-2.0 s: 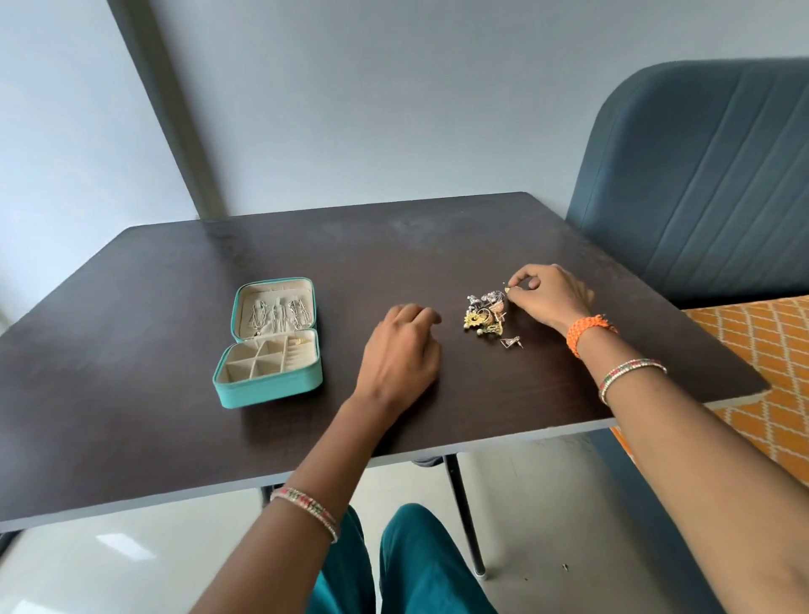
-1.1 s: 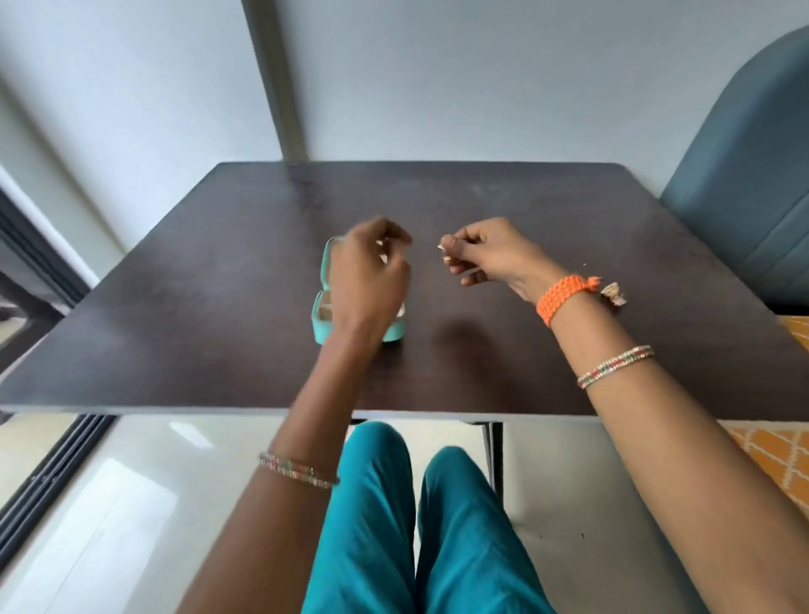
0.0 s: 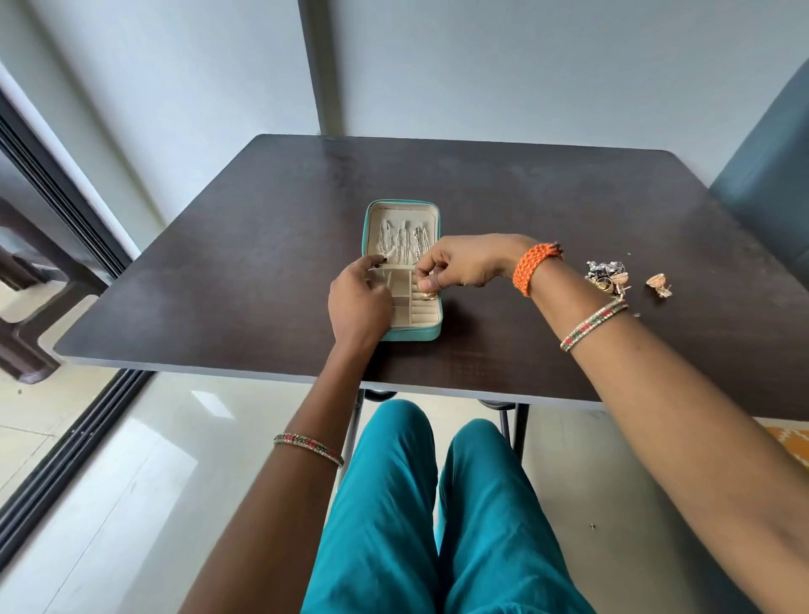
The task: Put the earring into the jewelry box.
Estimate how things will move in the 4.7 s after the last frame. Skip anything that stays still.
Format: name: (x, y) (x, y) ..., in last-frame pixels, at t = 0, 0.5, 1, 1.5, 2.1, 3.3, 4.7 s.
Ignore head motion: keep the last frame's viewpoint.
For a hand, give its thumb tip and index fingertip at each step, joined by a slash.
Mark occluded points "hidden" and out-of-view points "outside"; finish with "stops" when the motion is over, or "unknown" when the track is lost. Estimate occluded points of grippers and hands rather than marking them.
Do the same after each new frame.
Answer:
small gold earring: hidden hidden hidden hidden hidden (586, 295) (426, 272)
gold and green pearl earring: (594, 286) (594, 286) (594, 286) (594, 286) hidden (562, 278) (553, 279)
left hand: (369, 284)/(382, 256) (370, 284)/(383, 255) (370, 286)/(384, 256) (370, 287)/(382, 256) (462, 262)/(472, 254) (554, 274)/(546, 275) (337, 248)/(349, 236)
right hand: (419, 289)/(432, 297) (419, 279)/(430, 289) (411, 291)/(427, 272) (414, 282)/(429, 277) (574, 254)/(580, 253) (585, 301)/(589, 296) (427, 276)/(431, 262)

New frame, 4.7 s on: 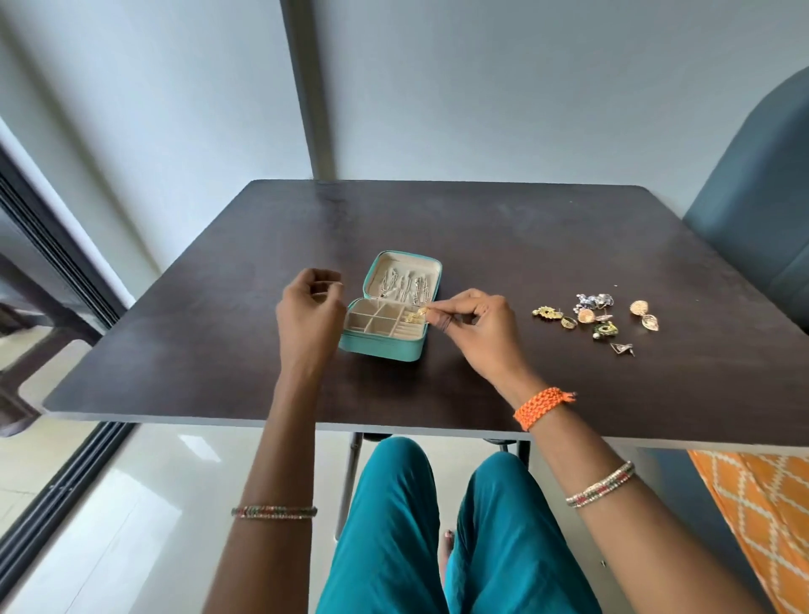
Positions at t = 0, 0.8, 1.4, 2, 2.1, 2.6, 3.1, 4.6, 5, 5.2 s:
small gold earring: (423, 310) (416, 327) (415, 332) (418, 334) (418, 333) (417, 334) (411, 330) stops
small gold earring: (568, 323) (568, 323) (568, 323) (568, 323) (568, 323) (568, 323) (568, 323) (409, 345) stops
left hand: (336, 291)/(347, 279) (362, 328)/(376, 320) (362, 328)/(377, 322) (361, 329)/(376, 323) (362, 328)/(377, 323) (362, 329)/(372, 319) (363, 337)/(376, 323) stops
right hand: (425, 315)/(428, 301) (416, 324)/(415, 321) (415, 325)/(413, 324) (416, 340)/(419, 332) (416, 335)/(421, 330) (417, 332)/(430, 329) (583, 317)/(575, 318) (410, 347)/(417, 337) (408, 348)/(422, 328) (407, 348)/(422, 329)

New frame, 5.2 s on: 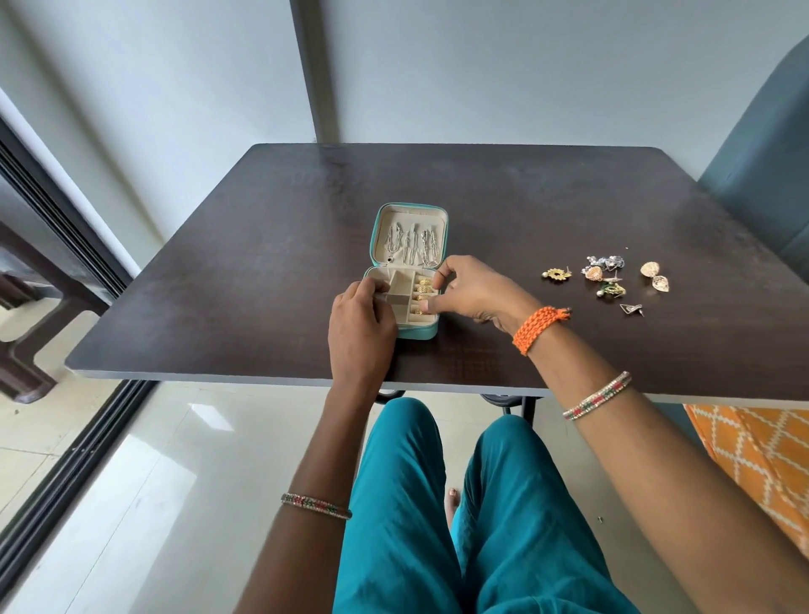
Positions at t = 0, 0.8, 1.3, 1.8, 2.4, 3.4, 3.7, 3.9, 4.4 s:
small gold earring: (418, 306) (423, 294) (426, 286) stops
gold and green pearl earring: (556, 273) (556, 273) (556, 273) (553, 273) (552, 272) (529, 280) (511, 276) (504, 268) (498, 261)
gold and green pearl earring: (612, 291) (612, 291) (612, 291) (609, 289) (603, 299) (538, 283) (518, 278) (515, 267) (511, 262)
left hand: (376, 298)/(383, 285) (451, 276)/(459, 254) (576, 280)/(559, 259) (559, 273)/(558, 274) (548, 258)/(554, 260) (520, 273)/(525, 271) (503, 267)/(509, 263) (503, 254)/(506, 251) (491, 249)/(498, 252)
right hand: (417, 309)/(433, 290) (577, 284)/(575, 279) (644, 283)/(642, 289) (616, 285)/(612, 283) (624, 281)/(616, 288) (538, 279)/(534, 270) (508, 269)/(511, 265) (502, 259)/(507, 255) (506, 255)/(507, 250)

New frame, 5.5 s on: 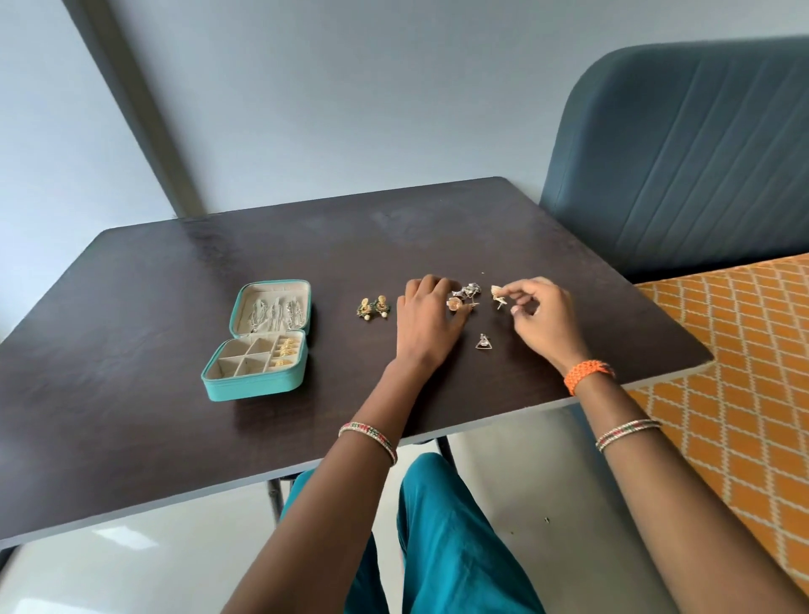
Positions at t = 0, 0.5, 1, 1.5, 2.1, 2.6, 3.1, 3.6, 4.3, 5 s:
peach drop earring: (456, 304) (461, 305) (452, 306) (402, 317) (354, 383) (353, 361) (352, 354) stops
peach drop earring: (499, 296) (497, 300) (488, 297) (422, 306) (372, 373) (369, 356) (367, 352) stops
triangular earring: (483, 342) (483, 342) (483, 342) (483, 342) (483, 342) (483, 342) (483, 342) (483, 342) (468, 328) (453, 313)
left hand: (465, 303)/(457, 290) (469, 303)/(464, 305) (467, 292)/(469, 302) (395, 307)/(400, 316) (350, 362)/(350, 373) (343, 348)/(340, 353) (343, 337)/(336, 346) (323, 325)/(334, 340) (485, 326)/(476, 333) (453, 309)/(453, 309)
right hand: (523, 313)/(499, 297) (500, 305)/(489, 297) (482, 290)/(485, 299) (412, 304)/(426, 297) (364, 364)/(374, 356) (363, 343)/(369, 345) (360, 338)/(364, 336) (381, 314)/(378, 316) (515, 319)/(502, 319) (466, 284)/(461, 284)

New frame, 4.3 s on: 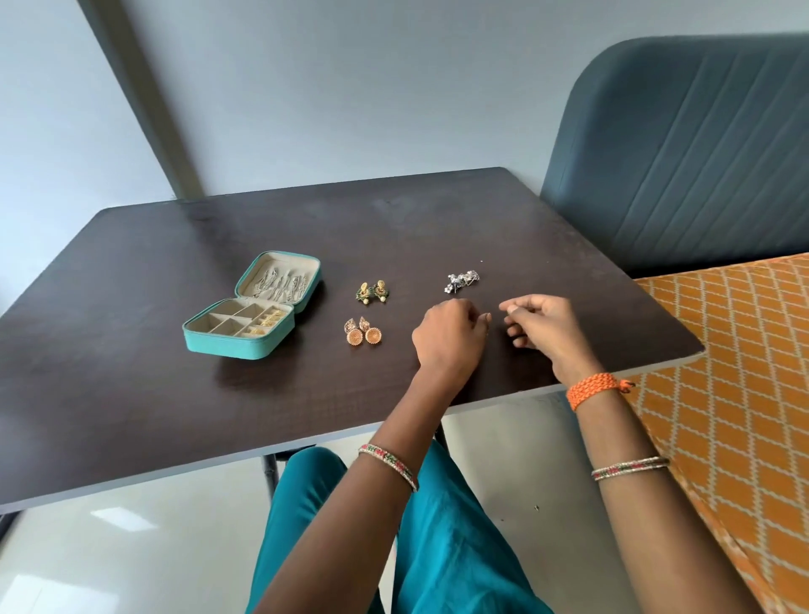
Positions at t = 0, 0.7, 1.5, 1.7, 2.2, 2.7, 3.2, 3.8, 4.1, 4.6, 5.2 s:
triangular earring: (466, 314) (452, 299) (442, 303) (437, 322) (427, 365) (421, 336) (423, 329) stops
triangular earring: hidden (459, 281) (449, 288) (449, 303) (441, 355) (436, 334) (434, 325) stops
silver dangling earring: (470, 277) (470, 277) (470, 277) (470, 277) (470, 277) (470, 277) (469, 279) (467, 282) (477, 279) (497, 277) (455, 265)
left hand: (483, 312)/(474, 319) (452, 295)/(452, 295) (446, 305)/(444, 298) (441, 310)/(442, 308) (425, 351)/(426, 350) (405, 321)/(421, 318) (418, 296)/(416, 299) (452, 284)/(451, 279) (446, 279)/(449, 282) (446, 256)/(438, 262) (445, 244)/(444, 238)
right hand: (513, 306)/(500, 306) (466, 271)/(460, 272) (461, 274)/(456, 264) (455, 297)/(444, 287) (439, 346)/(436, 340) (427, 331)/(428, 325) (474, 283)/(469, 284) (478, 278)/(470, 275) (487, 267)/(487, 269) (495, 248)/(498, 251) (454, 253)/(446, 240)

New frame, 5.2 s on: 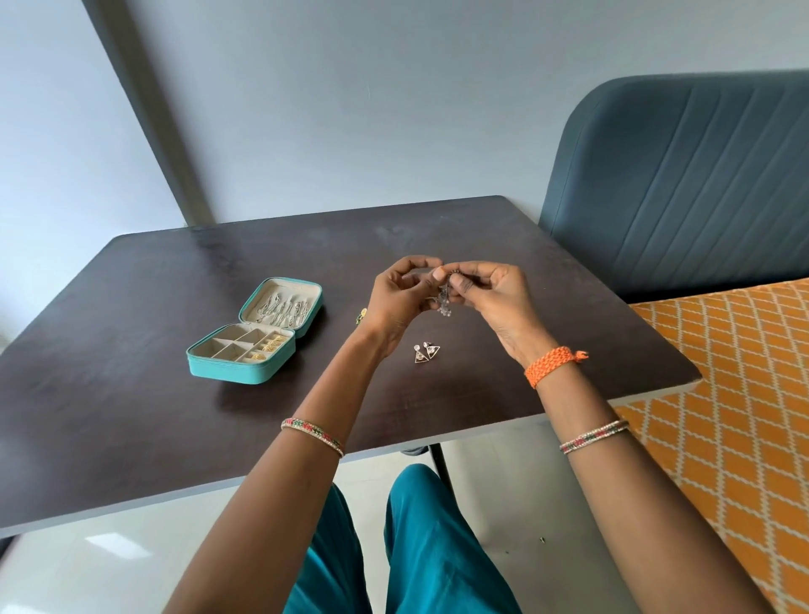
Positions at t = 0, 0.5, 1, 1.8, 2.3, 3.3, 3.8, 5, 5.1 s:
silver dangling earring: (442, 299) (415, 298) (427, 307) (474, 354) (463, 338) (455, 324) stops
silver dangling earring: (451, 292) (447, 301) (459, 297) (483, 353) (478, 336) (467, 321) stops
left hand: (441, 272)/(440, 267) (424, 265)/(419, 268) (432, 278)/(429, 282) (466, 322)/(465, 327) (465, 305)/(457, 310) (440, 304)/(440, 305) (427, 298)/(442, 294) (343, 343)/(345, 346) (343, 345)/(345, 346)
right hand: (451, 281)/(443, 268) (453, 272)/(437, 272) (453, 275)/(445, 264) (478, 325)/(473, 324) (470, 312)/(464, 309) (468, 303)/(462, 293) (494, 328)/(483, 316) (364, 342)/(359, 340) (363, 344)/(359, 341)

